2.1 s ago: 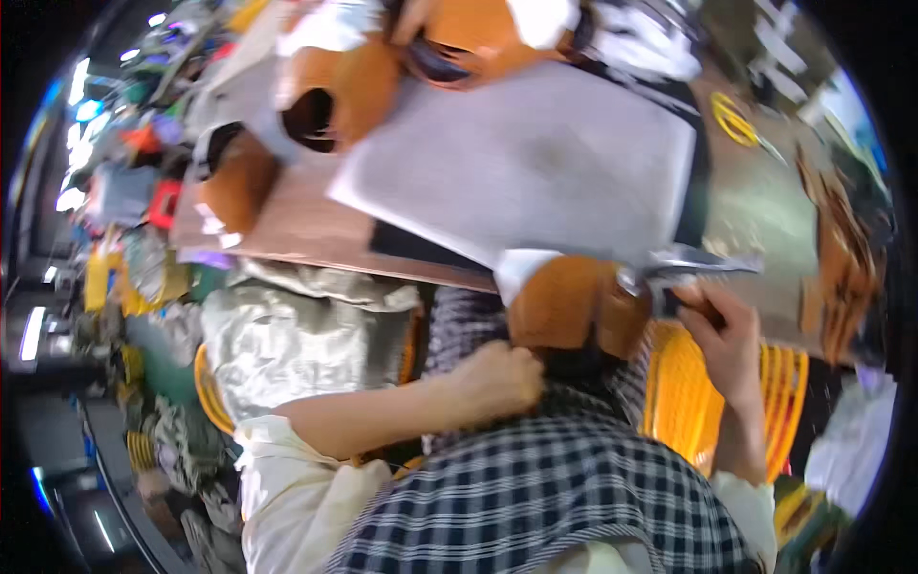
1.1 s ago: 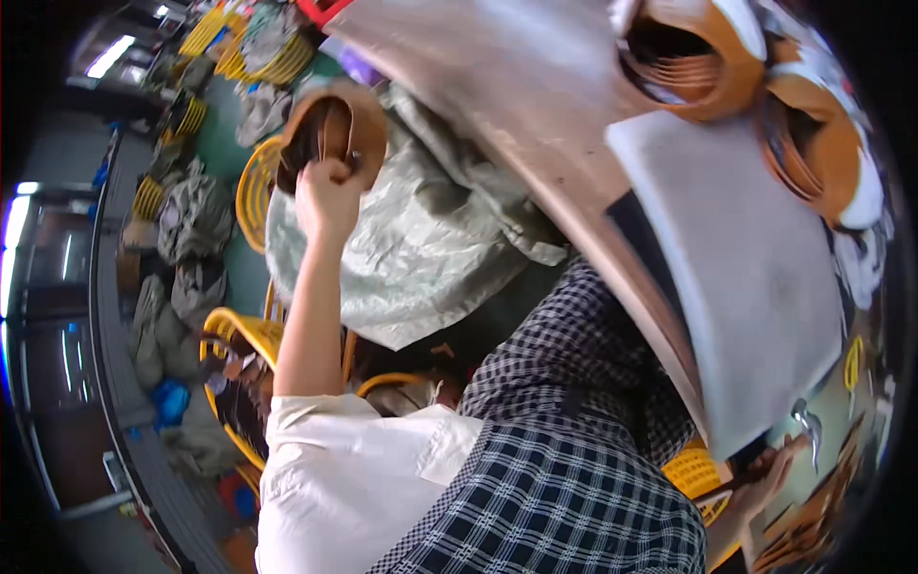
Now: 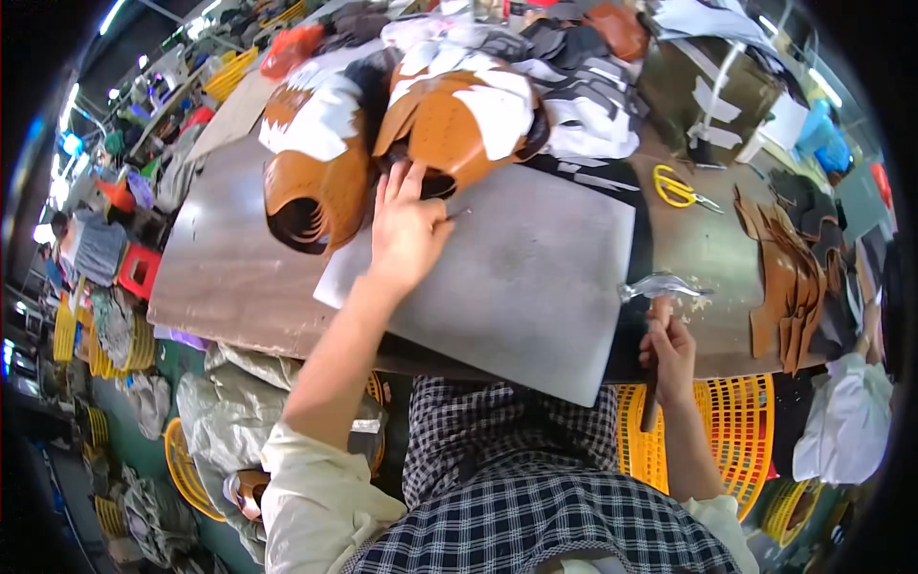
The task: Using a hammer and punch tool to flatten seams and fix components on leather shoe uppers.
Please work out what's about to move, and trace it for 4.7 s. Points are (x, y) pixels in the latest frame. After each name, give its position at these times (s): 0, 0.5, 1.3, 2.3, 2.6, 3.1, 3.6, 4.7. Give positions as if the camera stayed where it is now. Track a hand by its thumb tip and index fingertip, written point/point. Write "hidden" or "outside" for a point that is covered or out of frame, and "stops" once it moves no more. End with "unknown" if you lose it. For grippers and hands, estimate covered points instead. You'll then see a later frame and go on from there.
steel hammer with wooden handle: (660, 304) (637, 303) (677, 306) (650, 364) (654, 376) (711, 320) (644, 348) (638, 361)
thin metal punch: hidden hidden hidden (547, 332) (552, 329) (561, 340) hidden (564, 460)
nested stack of tan shoe uppers: (445, 136) (506, 235) (473, 227) stops
tan leather shoe upper: hidden hidden (554, 372) (567, 395) (570, 396) (566, 391) (526, 389) (257, 283)
left hand: (443, 226)/(432, 224) (498, 286)/(496, 279) (533, 462)/(533, 453) (561, 345)/(559, 343) (558, 346)/(559, 341) (556, 353)/(555, 349) (475, 459)/(474, 457) (542, 445)/(546, 438)
right hand: (654, 321)/(648, 316) (634, 331)/(629, 327) (666, 343)/(666, 322) (648, 389)/(650, 369) (657, 379)/(659, 362) (677, 378)/(682, 357) (649, 378)/(647, 357) (641, 386)/(641, 362)

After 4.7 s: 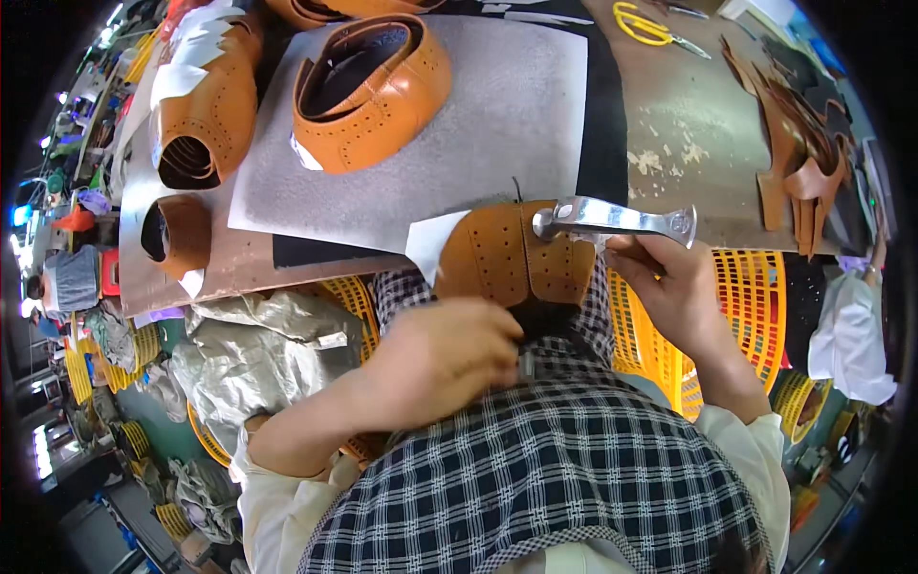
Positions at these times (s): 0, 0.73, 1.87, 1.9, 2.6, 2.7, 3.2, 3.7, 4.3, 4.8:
steel hammer with wooden handle: (614, 224) (669, 199) (616, 226) (616, 218) (689, 166) (702, 165) (617, 227) (622, 226) (640, 242) (723, 168)
thin metal punch: (525, 364) (494, 184) hidden hidden (379, 162) (389, 149) (504, 316) (461, 212) (456, 204) (483, 221)
tan leather shoe upper: (509, 258) (526, 267) (505, 270) (505, 269) (171, 237) stops
tan leather shoe upper: hidden hidden hidden hidden hidden (341, 88) (505, 277) (513, 281) stops
left hand: (494, 345)/(497, 337) (516, 202)/(508, 203) (496, 324)/(487, 320) (474, 343)/(469, 337) (318, 168)/(308, 176) (360, 159)/(353, 165) (490, 336)/(480, 332) (481, 224)/(475, 219) (480, 223)/(470, 215) (487, 239)/(483, 228)
right hand: (622, 258)/(618, 225) (658, 244)/(661, 220) (627, 259)/(623, 232) (626, 255)/(620, 229) (675, 213)/(677, 182) (686, 214)/(686, 190) (625, 263)/(618, 236) (624, 264)/(625, 243) (628, 276)/(626, 245) (682, 266)/(686, 225)

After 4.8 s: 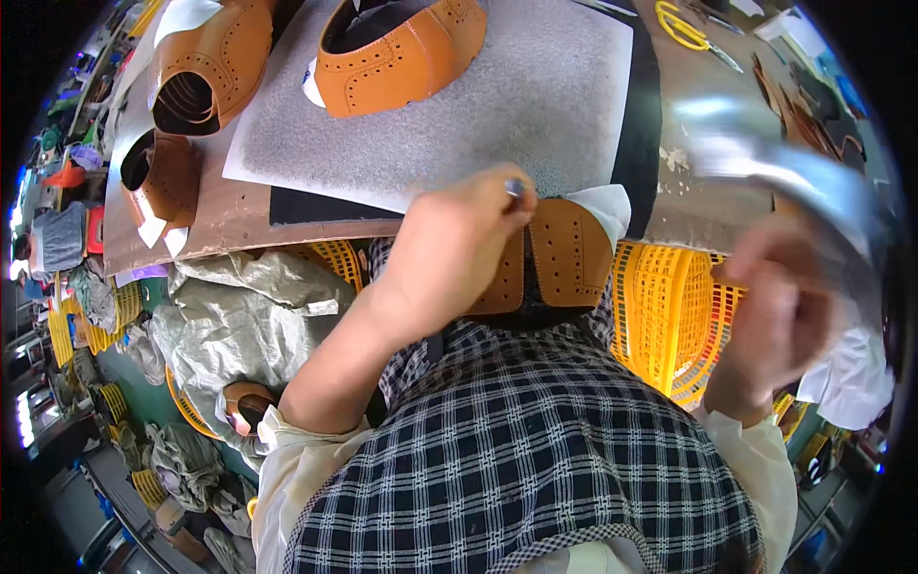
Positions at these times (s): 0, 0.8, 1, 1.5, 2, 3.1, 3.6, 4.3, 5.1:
steel hammer with wooden handle: (775, 179) (704, 166) (706, 205) (651, 210) (649, 224) (661, 240) (721, 196) (679, 185) (624, 113)
thin metal punch: (514, 191) (517, 282) (517, 306) (516, 368) (511, 162) (506, 158) (518, 175) (385, 388) hidden
tan leather shoe upper: (538, 258) (123, 177) hidden hidden hidden hidden hidden hidden hidden
tan leather shoe upper: (399, 55) (399, 55) (399, 55) (531, 243) (536, 259) (540, 257) (542, 257) (423, 215) hidden
left hand: (516, 210)/(513, 198) (132, 177)/(128, 195) (176, 132)/(164, 147) (516, 358)/(511, 348) (536, 179)/(528, 179) (522, 176)/(523, 175) (538, 201)/(538, 198) (337, 353)/(337, 345) (184, 210)/(181, 212)
right hand: (724, 267)/(733, 227) (690, 215)/(690, 188) (688, 233)/(693, 204) (658, 249)/(656, 222) (648, 256)/(648, 234) (657, 272)/(658, 250) (716, 255)/(716, 257) (685, 229)/(681, 197) (635, 145)/(626, 120)

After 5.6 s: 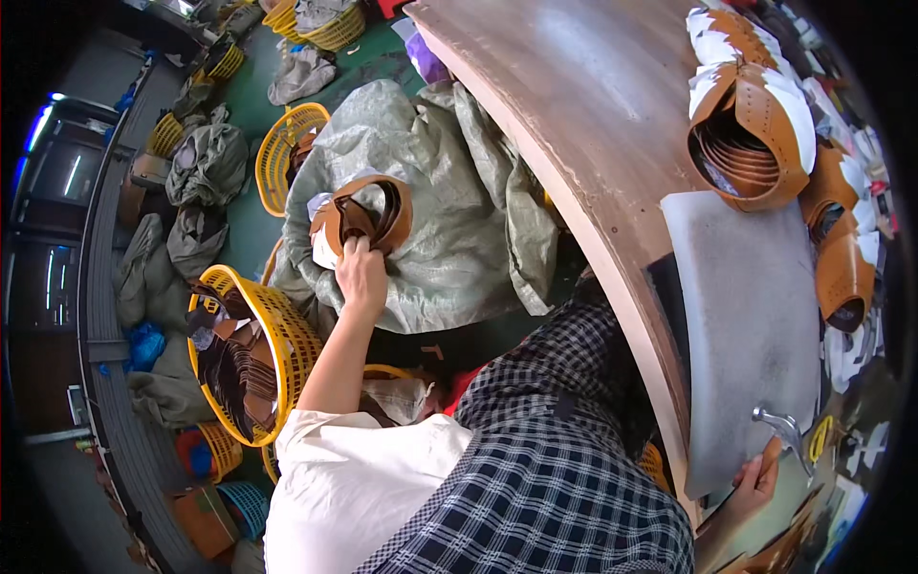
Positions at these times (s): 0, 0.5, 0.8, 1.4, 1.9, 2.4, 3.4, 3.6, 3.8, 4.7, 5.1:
steel hammer with wooden handle: (776, 442) (766, 438) (744, 463) (740, 466) (746, 478) (731, 507) (749, 527) (755, 525) (779, 536) (743, 509) (756, 518)
thin metal punch: hidden hidden (708, 216) (756, 285) (789, 352) (669, 514) (736, 437) (747, 420) (746, 421) hidden hidden
nested stack of tan shoe uppers: (749, 139) (749, 139) (754, 148) (792, 275) (805, 276) (786, 270) stops
tan leather shoe upper: hidden hidden hidden hidden hidden (708, 470) (706, 480) (701, 472) (702, 471) (705, 427) (667, 140)
left hand: (375, 256)/(374, 254) (373, 254)/(376, 250) (698, 218)/(699, 203) (790, 336)/(794, 337) (785, 337)/(793, 342) (671, 500)/(679, 494) (737, 455)/(741, 449) (742, 432)/(742, 431) (740, 433)/(739, 434) (657, 426)/(670, 421) (719, 204)/(702, 203)
right hand: (759, 458)/(766, 447) (747, 461)/(759, 449) (725, 481)/(738, 471) (720, 489)/(725, 474) (728, 495)/(733, 483) (713, 522)/(733, 509) (736, 537)/(750, 530) (730, 533)/(750, 523) (750, 553)/(762, 548) (722, 522)/(735, 511) (735, 528)/(739, 520)

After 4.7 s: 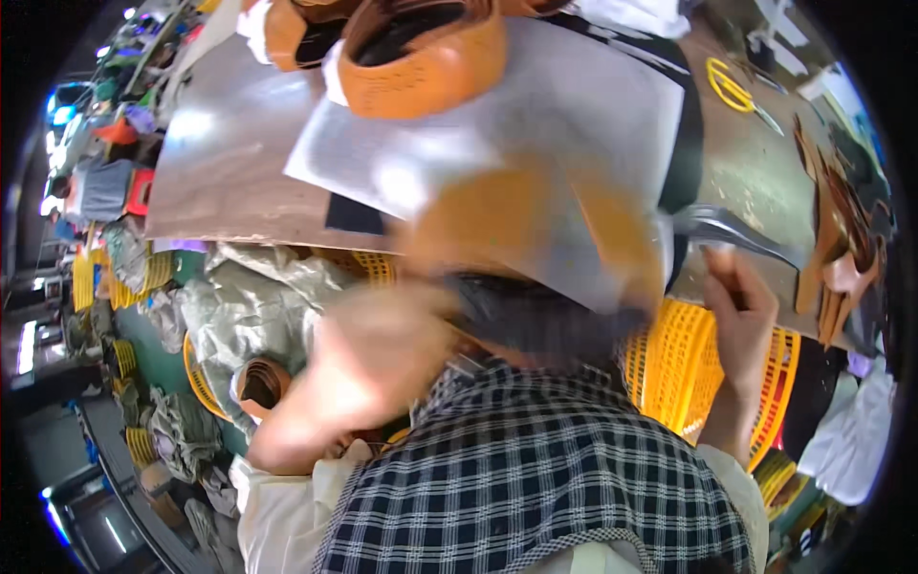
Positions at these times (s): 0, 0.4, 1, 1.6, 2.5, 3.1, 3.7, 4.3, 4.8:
steel hammer with wooden handle: (717, 241) (746, 229) (681, 233) (682, 270) (700, 284) (779, 249) (645, 278) (740, 240) (721, 196)
tan leather shoe upper: (524, 251) (227, 173) (239, 185) (239, 185) (239, 185) (239, 185) (239, 185) hidden hidden
tan leather shoe upper: hidden hidden (561, 272) (574, 305) (572, 299) (578, 298) (507, 279) (213, 177) (228, 176)
left hand: (424, 330)/(419, 316) (281, 144)/(270, 166) (528, 376)/(525, 370) (577, 229)/(575, 231) (573, 219)/(573, 216) (578, 243)/(572, 242) (495, 351)/(497, 343) (207, 172)/(200, 181) (447, 310)/(446, 298)
right hand: (710, 279)/(710, 253) (733, 266)/(729, 253) (692, 290)/(691, 261) (671, 311)/(676, 283) (685, 330)/(691, 295) (737, 317)/(747, 299) (640, 314)/(652, 289) (726, 271)/(724, 269) (708, 218)/(703, 229)

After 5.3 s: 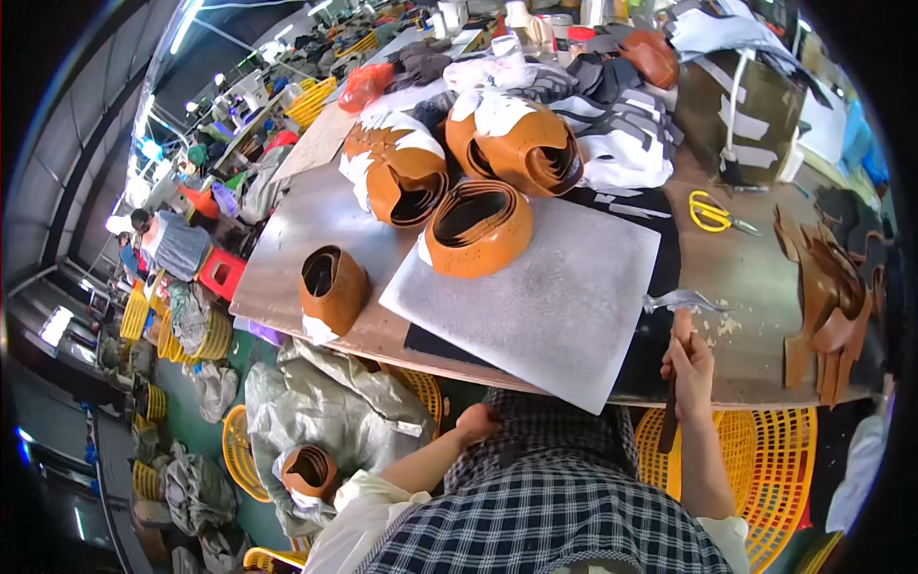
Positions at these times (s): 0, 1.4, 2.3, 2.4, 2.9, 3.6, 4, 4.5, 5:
steel hammer with wooden handle: (683, 314) (718, 304) (658, 357) (660, 364) (663, 363) (699, 327) (654, 364) (699, 313) (724, 218)
thin metal punch: hidden hidden (569, 288) (570, 334) (574, 333) (574, 330) (594, 406) hidden hidden
tan leather shoe upper: hidden (572, 393) (580, 391) (581, 386) (582, 388) (583, 390) (580, 381) (328, 278) hidden
left hand: (499, 426)/(490, 416) (539, 455)/(547, 446) (583, 314)/(583, 313) (579, 335)/(580, 336) (585, 344)/(581, 343) (579, 343)/(579, 342) (560, 415)/(556, 412) (332, 280)/(320, 286) (629, 467)/(619, 457)
right hand: (673, 338)/(669, 339) (703, 346)/(703, 331) (653, 388)/(654, 366) (653, 392)/(653, 373) (659, 391)/(662, 374) (689, 372)/(690, 360) (651, 392)/(647, 373) (694, 337)/(687, 329) (725, 253)/(697, 237)

